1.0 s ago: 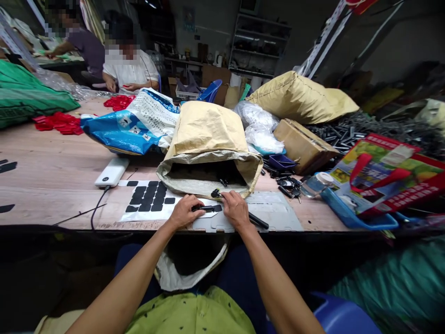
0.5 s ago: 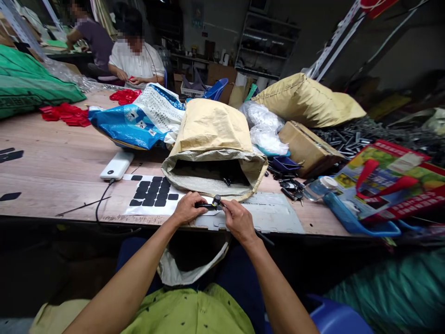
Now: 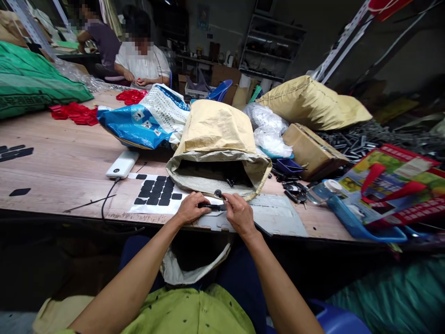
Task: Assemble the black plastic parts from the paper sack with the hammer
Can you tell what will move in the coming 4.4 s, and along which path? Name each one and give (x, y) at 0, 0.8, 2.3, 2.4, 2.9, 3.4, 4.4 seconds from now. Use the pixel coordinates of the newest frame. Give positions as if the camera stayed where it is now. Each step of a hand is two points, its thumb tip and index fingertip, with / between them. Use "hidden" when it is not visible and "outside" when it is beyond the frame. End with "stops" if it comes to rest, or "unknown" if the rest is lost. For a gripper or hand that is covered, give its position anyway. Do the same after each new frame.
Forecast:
left hand: (210, 210)/(210, 205) (209, 201)/(205, 209) (209, 203)/(206, 210) (209, 202)/(206, 210) (209, 203)/(207, 209) (209, 205)/(209, 208) (196, 257)/(192, 255)
right hand: (227, 202)/(222, 195) (227, 199)/(224, 195) (213, 208)/(217, 211) (213, 208)/(217, 210) (212, 213)/(217, 209) (225, 199)/(226, 197) (225, 200)/(226, 197)

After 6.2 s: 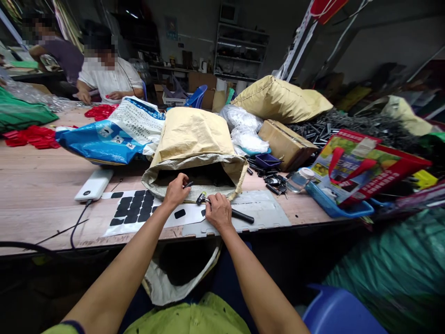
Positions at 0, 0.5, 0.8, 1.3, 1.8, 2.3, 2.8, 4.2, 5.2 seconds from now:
small hammer with black handle: (226, 210) (227, 210) (227, 217) (221, 220) (228, 208) stops
black plastic part: (187, 185) (193, 211) (192, 211) (191, 210) (193, 211) (194, 209) (195, 208) hidden hidden
left hand: (189, 190)/(189, 183) (195, 213)/(194, 209) (195, 214)/(194, 209) (196, 213)/(194, 209) (192, 214)/(193, 210) (193, 210)/(195, 208) (192, 206)/(194, 210) unknown
right hand: (208, 204)/(209, 201) (210, 201)/(210, 201) (212, 204)/(207, 197) (203, 209)/(197, 202) (211, 198)/(207, 195) stops

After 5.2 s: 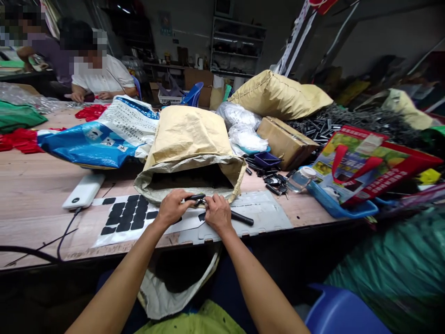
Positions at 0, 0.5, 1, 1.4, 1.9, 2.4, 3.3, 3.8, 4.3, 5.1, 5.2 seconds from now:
small hammer with black handle: (226, 212) (225, 211) (225, 227) (217, 228) (225, 210) stops
black plastic part: (194, 198) (190, 214) (189, 214) (186, 213) (189, 215) (190, 212) (189, 210) (183, 262) hidden hidden hidden
black plastic part: hidden hidden hidden hidden hidden hidden hidden hidden hidden (203, 183) (193, 191)
left hand: (195, 199)/(196, 195) (192, 217)/(191, 212) (192, 217)/(192, 211) (192, 217)/(191, 213) (190, 218)/(189, 213) (189, 210)/(190, 212) (187, 206)/(186, 216) (185, 268)/(187, 269) (194, 274)/(188, 275) (202, 187)/(199, 187) (193, 195)/(191, 194)
right hand: (207, 204)/(206, 201) (207, 204)/(206, 200) (207, 213)/(202, 206) (199, 215)/(193, 208) (208, 200)/(204, 197) stops

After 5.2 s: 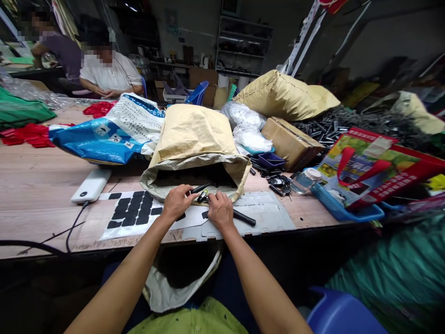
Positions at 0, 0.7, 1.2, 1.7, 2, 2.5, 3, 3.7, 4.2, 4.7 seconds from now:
small hammer with black handle: (228, 210) (229, 211) (227, 226) (226, 214) (228, 208) stops
black plastic part: (197, 189) (196, 213) (194, 212) (194, 212) (195, 212) (196, 211) (196, 211) hidden hidden hidden
left hand: (197, 193)/(195, 192) (195, 216)/(193, 211) (194, 215)/(193, 210) (192, 215)/(193, 209) (190, 214)/(193, 210) (191, 209)/(193, 208) (191, 208)/(192, 209) unknown
right hand: (211, 201)/(209, 198) (211, 199)/(209, 195) (208, 210)/(203, 204) (208, 200)/(204, 195) (211, 198)/(208, 194) stops

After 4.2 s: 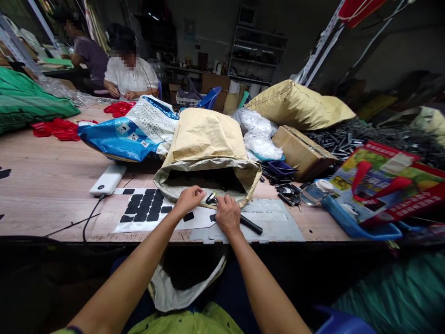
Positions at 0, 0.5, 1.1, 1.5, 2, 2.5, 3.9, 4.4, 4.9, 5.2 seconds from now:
small hammer with black handle: (235, 214) (236, 214) (236, 214) (237, 217) (234, 232) (232, 225) (234, 214) stops
black plastic part: hidden hidden (202, 215) (201, 213) (199, 213) (200, 213) (201, 210) (198, 262) hidden hidden
left hand: (207, 193)/(204, 196) (200, 178)/(197, 181) (202, 218)/(201, 212) (203, 217)/(203, 212) (203, 215)/(204, 210) (202, 216)/(202, 211) (198, 205)/(197, 215) (197, 262)/(195, 265) (195, 268)/(190, 269) (203, 188)/(202, 193)
right hand: (219, 203)/(217, 199) (219, 204)/(217, 199) (219, 204)/(217, 199) (222, 202)/(218, 197) (219, 215)/(213, 208) (216, 209)/(210, 203) (218, 203)/(217, 198) stops

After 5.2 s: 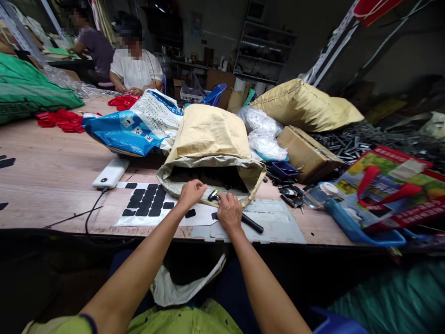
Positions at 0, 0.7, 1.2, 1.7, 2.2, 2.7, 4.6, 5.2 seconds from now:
small hammer with black handle: (237, 212) (237, 213) (238, 212) (238, 228) (230, 230) (239, 210) stops
black plastic part: hidden (202, 192) (203, 211) (203, 210) (199, 209) (201, 210) hidden hidden
left hand: (206, 186)/(205, 190) (203, 195)/(202, 193) (205, 214)/(204, 209) (204, 212)/(204, 209) (203, 212)/(204, 208) (201, 213)/(202, 207) (200, 270)/(197, 269) (193, 176)/(187, 175)
right hand: (220, 201)/(220, 197) (221, 201)/(220, 197) (221, 201)/(220, 196) (225, 209)/(220, 201) (214, 212)/(209, 204) (223, 197)/(219, 194) stops

